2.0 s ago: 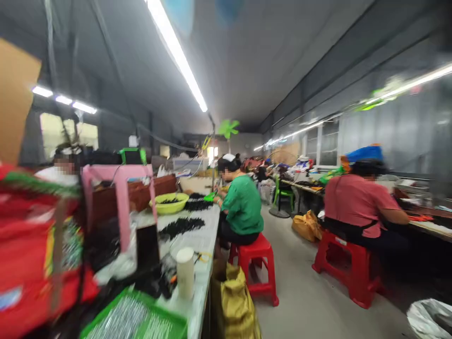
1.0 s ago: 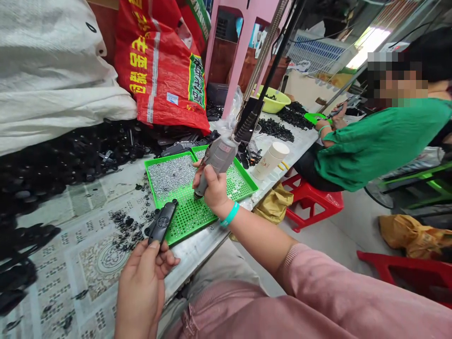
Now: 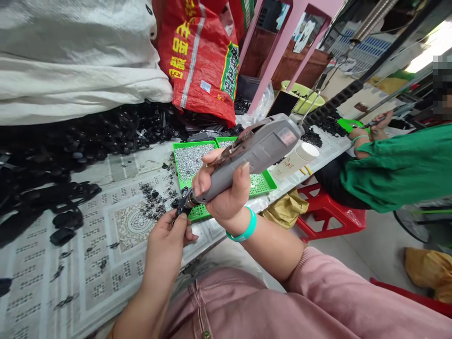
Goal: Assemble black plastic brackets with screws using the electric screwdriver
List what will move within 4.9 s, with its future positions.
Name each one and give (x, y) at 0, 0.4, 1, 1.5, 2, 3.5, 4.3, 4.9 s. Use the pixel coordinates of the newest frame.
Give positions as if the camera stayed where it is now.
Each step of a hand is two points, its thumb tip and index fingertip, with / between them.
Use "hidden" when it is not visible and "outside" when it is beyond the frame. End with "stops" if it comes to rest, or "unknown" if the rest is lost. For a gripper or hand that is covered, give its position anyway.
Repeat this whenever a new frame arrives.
grey electric screwdriver: (247, 158) (238, 158) (237, 162) (288, 159) (243, 160) (242, 130) stops
black oblong plastic bracket: (182, 204) (181, 204) (181, 208) (182, 200) (204, 209) (107, 271) (39, 291) (77, 278)
left hand: (188, 212)/(184, 216) (188, 211)/(184, 215) (188, 211)/(187, 213) (183, 211)/(181, 214) (216, 218)/(210, 215) (108, 278)/(118, 259) (46, 289)/(55, 265) (77, 280)/(84, 267)
right hand: (244, 162)/(207, 161) (231, 165)/(197, 164) (219, 180)/(196, 182) (256, 176)/(217, 159) (211, 194)/(213, 180) (80, 213)/(67, 218) (59, 275)/(42, 272) (99, 276)/(82, 258)

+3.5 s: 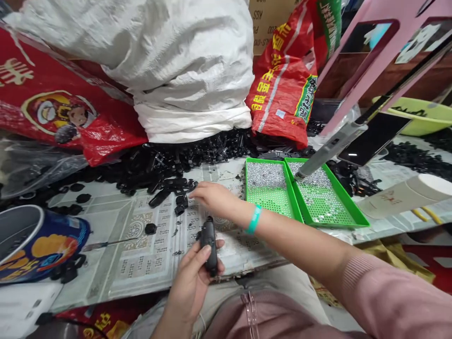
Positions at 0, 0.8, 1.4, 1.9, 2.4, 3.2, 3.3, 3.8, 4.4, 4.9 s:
black oblong plastic bracket: (209, 243) (180, 238) (200, 238) (196, 236) (200, 237) (204, 233) (203, 233) (208, 236) (207, 235) (213, 244)
left hand: (212, 247)/(213, 238) (185, 238)/(185, 226) (201, 239)/(201, 233) (206, 242)/(201, 231) (204, 237)/(204, 231) (208, 238)/(211, 239) (210, 240)/(213, 244) (212, 235)/(212, 227) (210, 236)/(210, 230) (211, 238)/(215, 233)
right hand: (197, 198)/(189, 200) (189, 232)/(182, 227) (212, 243)/(202, 227) (210, 246)/(205, 228) (216, 244)/(203, 230) (215, 245)/(209, 226) (213, 245)/(209, 230) (215, 240)/(210, 224) (214, 243)/(212, 227) (222, 245)/(206, 233)

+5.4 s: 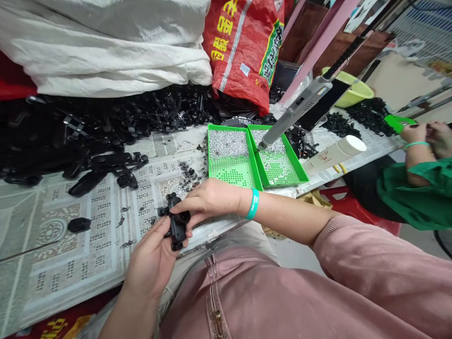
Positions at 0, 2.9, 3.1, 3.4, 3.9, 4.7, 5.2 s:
grey electric screwdriver: (295, 112) (332, 128) (337, 128) (419, 116) (375, 127) (381, 133) hidden
black oblong plastic bracket: (176, 222) hidden hidden (249, 187) (252, 186) (252, 188) (228, 199)
right hand: (185, 232)/(172, 212) (319, 128)/(303, 128) (327, 126)/(309, 126) (407, 122)/(347, 115) (367, 135)/(309, 129) (352, 154)/(303, 154) unknown

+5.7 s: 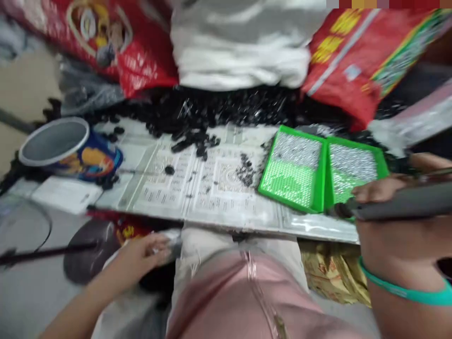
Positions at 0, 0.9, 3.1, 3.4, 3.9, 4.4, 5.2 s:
grey electric screwdriver: hidden (420, 150) (429, 134) stops
black plastic bracket with curved arms: hidden (178, 121) (222, 189) (209, 190) (216, 193) (229, 192) (225, 181)
left hand: (170, 252)/(168, 242) (191, 124)/(190, 126) (228, 182)/(229, 177) (214, 185)/(212, 177) (224, 187)/(218, 176) (237, 190)/(229, 171) (235, 186)/(215, 168)

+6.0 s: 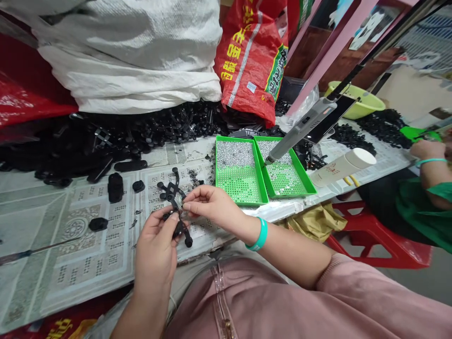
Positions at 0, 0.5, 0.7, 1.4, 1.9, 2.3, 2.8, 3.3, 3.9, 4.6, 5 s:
black plastic bracket with curved arms: (179, 223) (182, 225) (182, 227) (184, 230) (185, 231) (186, 231) (187, 232) (188, 232) (188, 230) (189, 232) (190, 234)
left hand: (180, 212)/(171, 208) (186, 214)/(177, 210) (185, 212)/(178, 210) (187, 216)/(180, 215) (189, 216)/(183, 215) (191, 216)/(184, 215) (192, 217)/(185, 214) stops
right hand: (181, 207)/(184, 202) (184, 208)/(184, 206) (184, 209)/(184, 209) (186, 214)/(187, 211) (188, 214)/(190, 212) (192, 213)/(191, 214) (193, 214)/(192, 216) (194, 215)/(193, 218) (195, 213)/(194, 216) (193, 216)/(191, 213) (198, 215)/(192, 215)

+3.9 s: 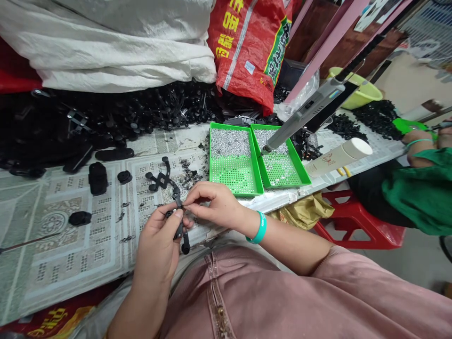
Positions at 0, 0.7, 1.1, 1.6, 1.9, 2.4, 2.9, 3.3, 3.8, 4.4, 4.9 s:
black plastic bracket with curved arms: (179, 223) (181, 225) (181, 227) (182, 230) (182, 230) (180, 227) (163, 217) (153, 212) (150, 204) (152, 204) (155, 203)
left hand: (186, 209)/(177, 206) (183, 209)/(177, 206) (184, 210)/(179, 208) (186, 211)/(181, 210) (187, 210)/(181, 210) (183, 211)/(176, 208) (162, 206)/(157, 201) (152, 205)/(160, 207) (162, 199)/(160, 197) (165, 200)/(160, 199) (163, 205)/(158, 203)
right hand: (186, 206)/(185, 208) (185, 208)/(182, 205) (191, 207)/(184, 207) (192, 209)/(185, 209) (187, 211)/(184, 207) (182, 205)/(182, 199) (168, 232)/(168, 223) (192, 163)/(192, 165) (185, 180)/(183, 181) (170, 205)/(177, 205) (169, 210)/(176, 210)

